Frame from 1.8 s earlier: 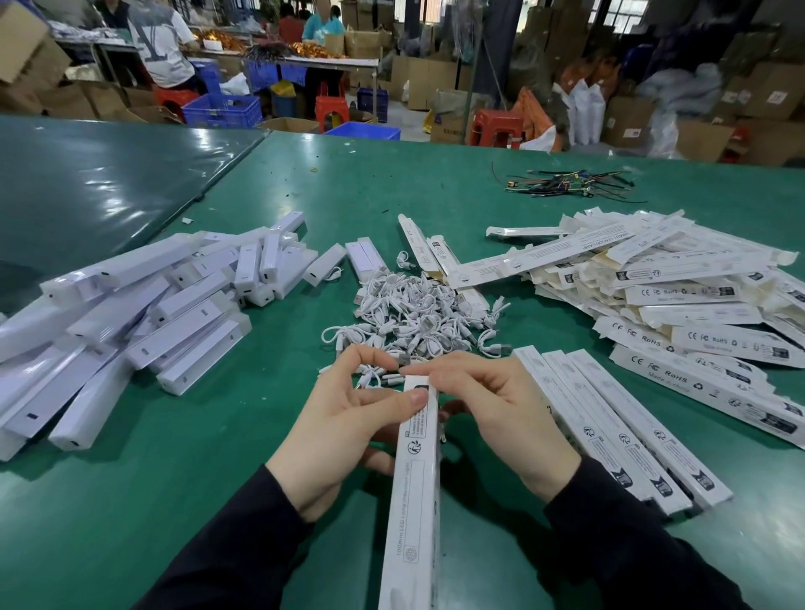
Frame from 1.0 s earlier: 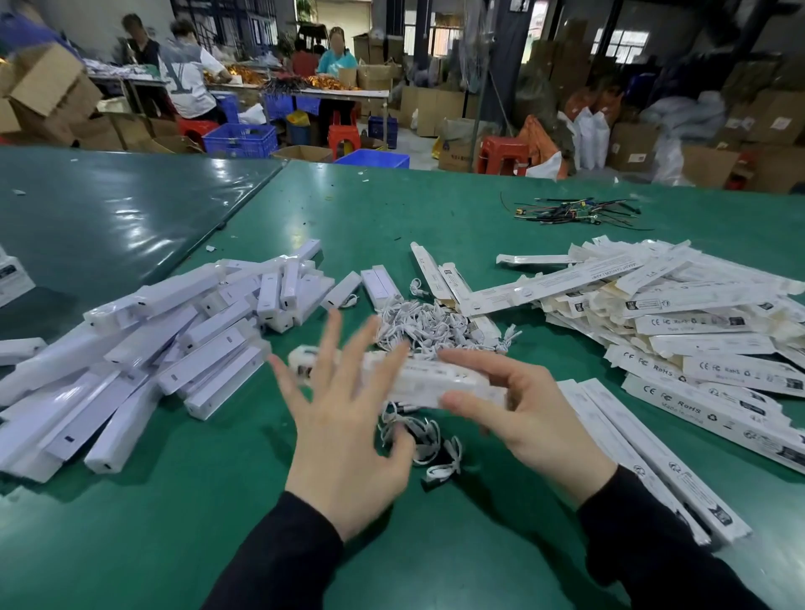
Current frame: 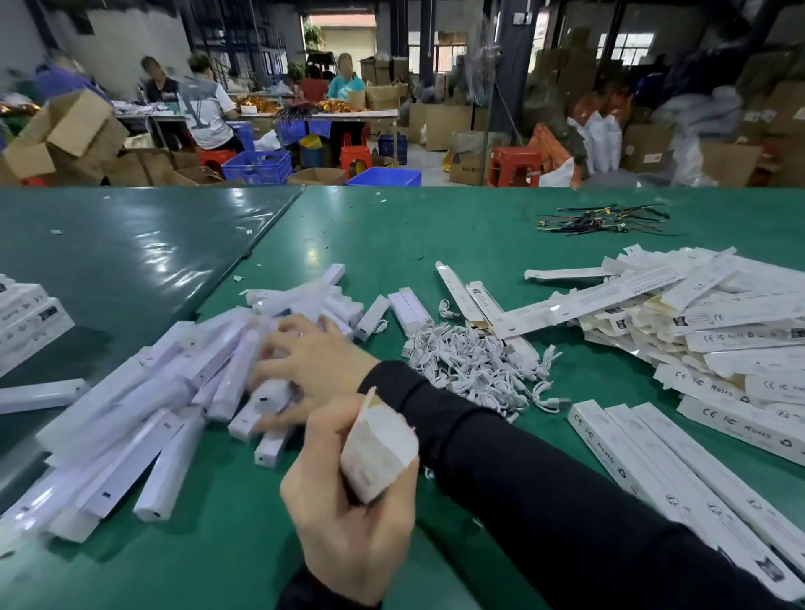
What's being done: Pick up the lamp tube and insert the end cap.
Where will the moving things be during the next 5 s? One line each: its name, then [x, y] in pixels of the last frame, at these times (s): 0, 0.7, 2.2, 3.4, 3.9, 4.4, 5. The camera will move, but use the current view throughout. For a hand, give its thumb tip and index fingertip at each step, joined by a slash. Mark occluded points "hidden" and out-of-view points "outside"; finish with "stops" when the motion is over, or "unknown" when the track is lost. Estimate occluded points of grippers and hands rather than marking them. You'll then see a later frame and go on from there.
long white printed carton: [376, 450] [410, 422] [466, 554] [449, 557] [443, 588] [445, 564] [402, 513]
white lamp tube: [267, 402] [572, 373] [583, 408] [553, 422] [573, 445] [543, 417] hidden
left hand: [401, 409]/[383, 400] [445, 404]/[429, 403] [528, 504]/[539, 441] [510, 537]/[503, 439] [538, 561]/[522, 472] [508, 481]/[495, 453] [454, 423]/[422, 391]
right hand: [272, 402]/[249, 381] [530, 420]/[529, 337] [586, 378]/[581, 390] [556, 403]/[537, 402] [569, 415]/[588, 438] [538, 435]/[530, 417] [508, 502]/[515, 483]

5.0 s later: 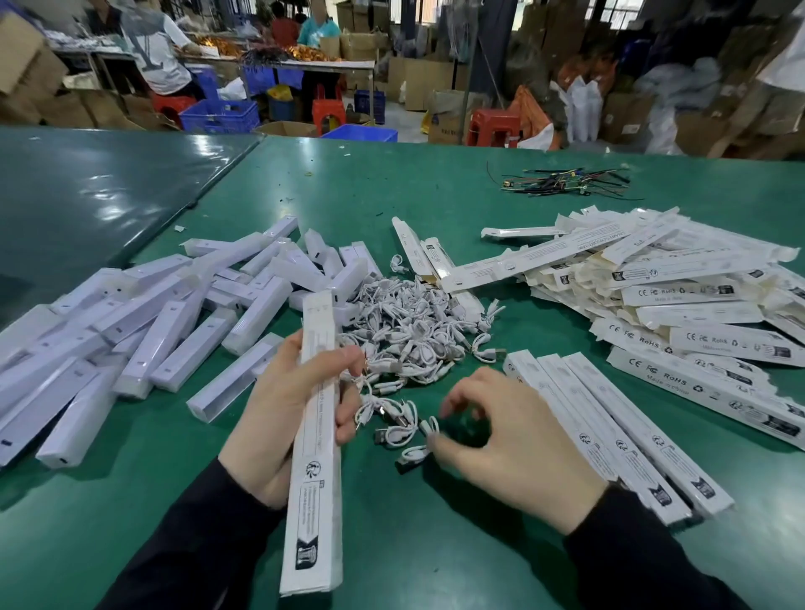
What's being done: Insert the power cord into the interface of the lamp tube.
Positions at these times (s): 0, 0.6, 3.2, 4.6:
long white printed carton: [314, 447] [340, 484] [344, 511] [343, 519]
coiled white USB cable: [419, 444] [417, 425] [437, 401] hidden
left hand: [369, 359]/[346, 333] [430, 423]/[426, 387] [433, 483]/[469, 461] [430, 484]/[479, 395]
right hand: [430, 439]/[439, 422] [422, 402]/[405, 387] [439, 404]/[446, 396] [444, 404]/[421, 420]

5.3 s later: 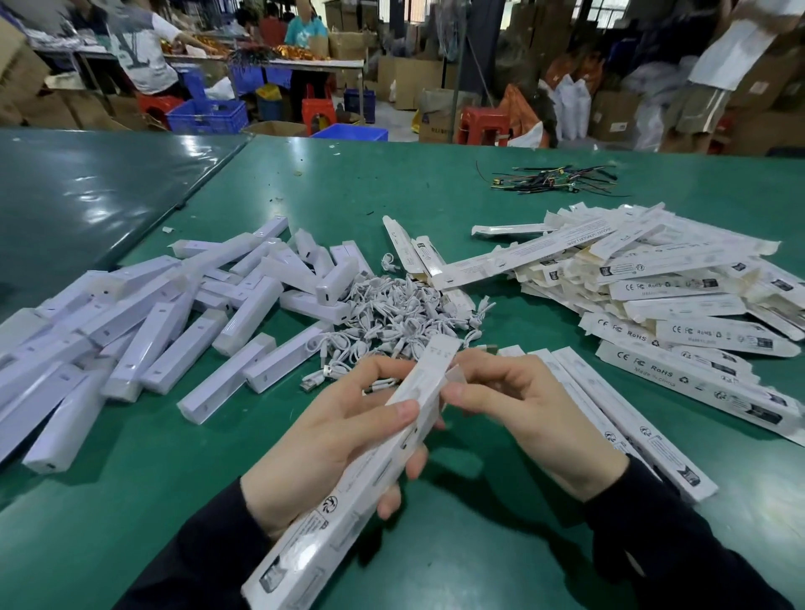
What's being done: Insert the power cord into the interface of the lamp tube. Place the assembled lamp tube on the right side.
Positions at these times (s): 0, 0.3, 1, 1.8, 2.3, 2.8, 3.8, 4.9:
long white printed carton: [355, 484] [353, 476] [365, 487] [383, 497] [395, 504] [390, 505] [372, 494] [668, 419]
left hand: [420, 413]/[431, 380] [416, 400]/[434, 370] [437, 411]/[425, 396] [435, 418]/[425, 353] [463, 461]/[438, 407] [461, 455]/[430, 400] [426, 413]/[401, 378] [283, 324]/[322, 326]
right hand: [443, 390]/[436, 408] [438, 379]/[441, 362] [418, 389]/[416, 403] [441, 365]/[413, 351] [430, 398]/[408, 378] [428, 377]/[406, 387] [434, 378]/[398, 372] [676, 450]/[649, 426]

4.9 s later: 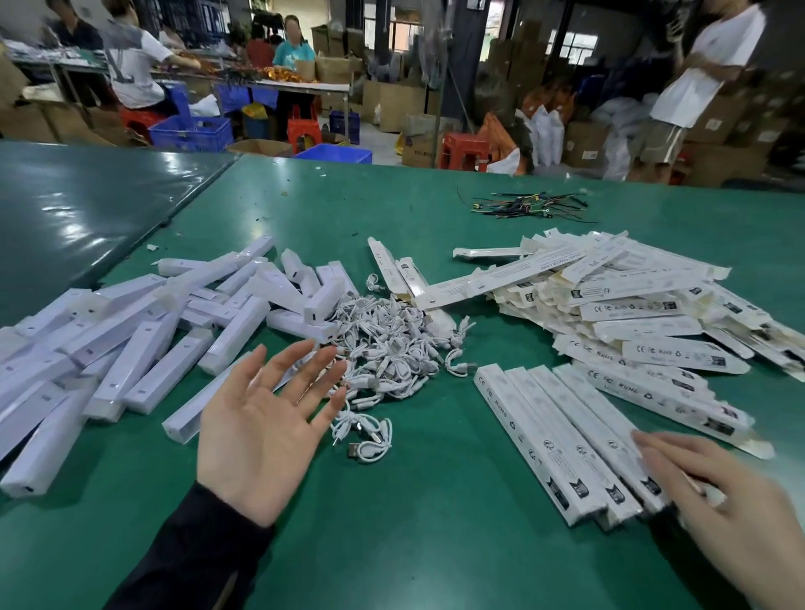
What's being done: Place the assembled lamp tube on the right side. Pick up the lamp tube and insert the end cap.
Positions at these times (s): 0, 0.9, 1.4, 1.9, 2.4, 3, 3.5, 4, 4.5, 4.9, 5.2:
long white printed carton: [633, 434] [613, 430] stops
long white printed carton: [673, 407] [618, 353] [367, 449] [377, 488] [383, 504] [388, 511] [390, 514] [289, 486] [320, 366] [277, 388] [222, 376]
left hand: [273, 345]/[312, 347] [289, 349]/[318, 348] [371, 390]/[378, 372] [411, 438]/[392, 373] [414, 439]/[403, 397] [419, 444]/[401, 409] [422, 458]/[398, 412] [398, 422]/[419, 416] [280, 337]/[339, 341] [261, 323]/[305, 328] [207, 306]/[264, 310]
right hand: [642, 463]/[618, 441] [602, 361]/[604, 328] [367, 405]/[337, 417] [400, 396]/[394, 376] [397, 402]/[400, 397] [408, 385]/[390, 388] [407, 397]/[391, 396] [407, 409]/[387, 405] [374, 428]/[373, 451] [342, 391]/[325, 370] [279, 388]/[265, 356]

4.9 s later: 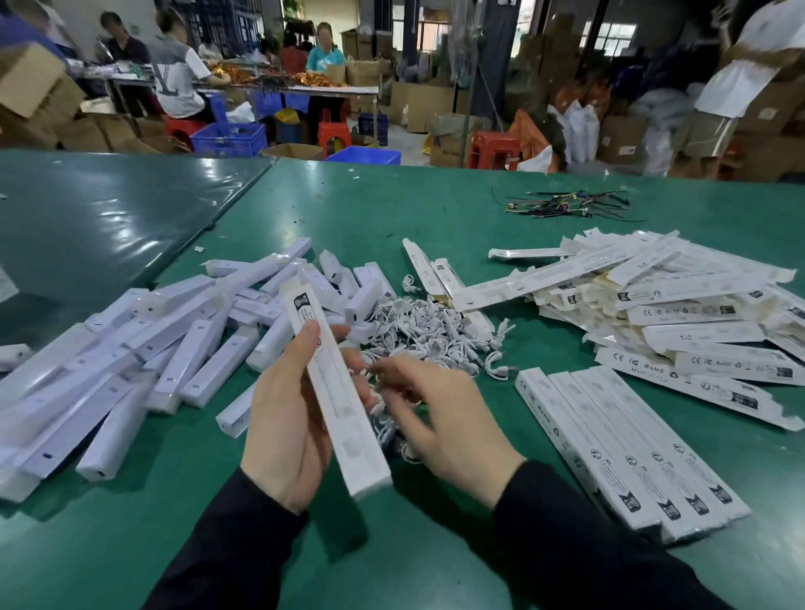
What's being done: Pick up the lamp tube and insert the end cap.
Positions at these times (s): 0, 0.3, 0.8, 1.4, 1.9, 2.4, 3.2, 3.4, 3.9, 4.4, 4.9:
long white printed carton: [335, 387] [287, 375] [337, 410] [367, 437] [374, 441] [391, 497] [381, 516] [372, 508] [367, 507] [371, 514] [383, 503]
white lamp tube: [324, 365] [326, 358] [464, 324] [452, 395] [458, 392] [523, 324] [484, 323] [477, 333] [492, 373] [466, 387] hidden
left hand: [313, 324]/[353, 328] [262, 306]/[314, 311] [352, 340]/[388, 361] [419, 410]/[413, 388] [441, 441]/[422, 393] [456, 428]/[467, 375] [446, 460]/[462, 413] [451, 445]/[441, 394] [448, 442]/[446, 389] [454, 456]/[454, 400] [454, 434]/[447, 372]
right hand: [386, 391]/[369, 370] [322, 387]/[308, 355] [470, 303]/[430, 315] [479, 397]/[469, 350] [448, 421]/[425, 377] [549, 316]/[503, 310] [494, 359]/[474, 335] [487, 367]/[468, 345] [511, 396]/[501, 374] [470, 420]/[457, 363] [474, 358]/[447, 389]

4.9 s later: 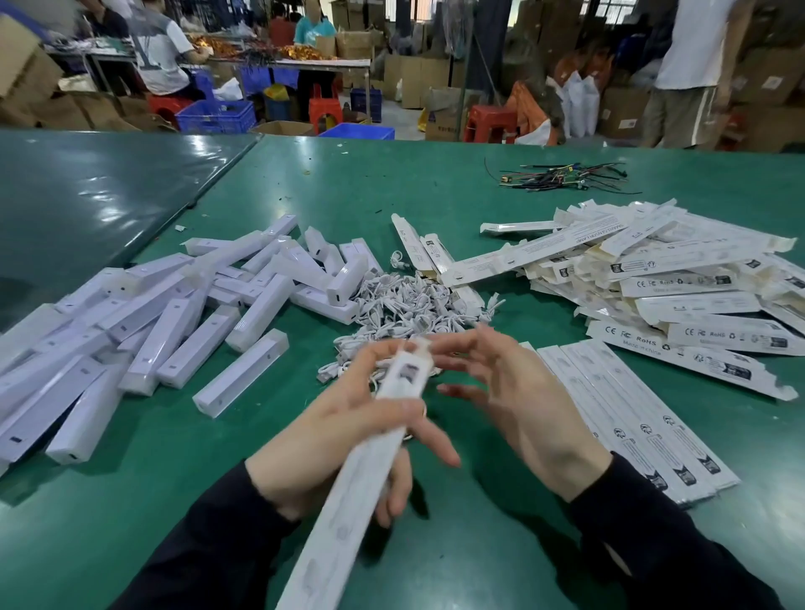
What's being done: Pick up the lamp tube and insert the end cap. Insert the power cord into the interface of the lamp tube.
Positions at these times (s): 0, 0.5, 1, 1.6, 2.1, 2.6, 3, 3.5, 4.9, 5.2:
long white printed carton: [357, 480] [324, 424] [339, 445] [348, 453] [342, 436] [342, 474] [340, 498] [340, 501] [355, 490] [386, 475]
coiled white USB cable: hidden [404, 421] [414, 382] [417, 395] [414, 388] [443, 352] [439, 355] [431, 378] [417, 356] hidden
left hand: [432, 408]/[427, 346] [384, 363]/[374, 333] [423, 407]/[405, 378] [420, 425]/[407, 385] [414, 404]/[394, 368] [439, 438]/[408, 401] [443, 472]/[424, 433] [446, 483]/[422, 443] [436, 424]/[428, 377] [422, 393]/[418, 347]
right hand: [457, 331]/[427, 363] [410, 429]/[412, 409] [426, 393]/[421, 378] [430, 399]/[426, 388] [424, 373]/[395, 386] [453, 363]/[443, 339] [444, 354]/[438, 339] [439, 374]/[419, 360] [425, 382]/[425, 364] [436, 375]/[425, 367]

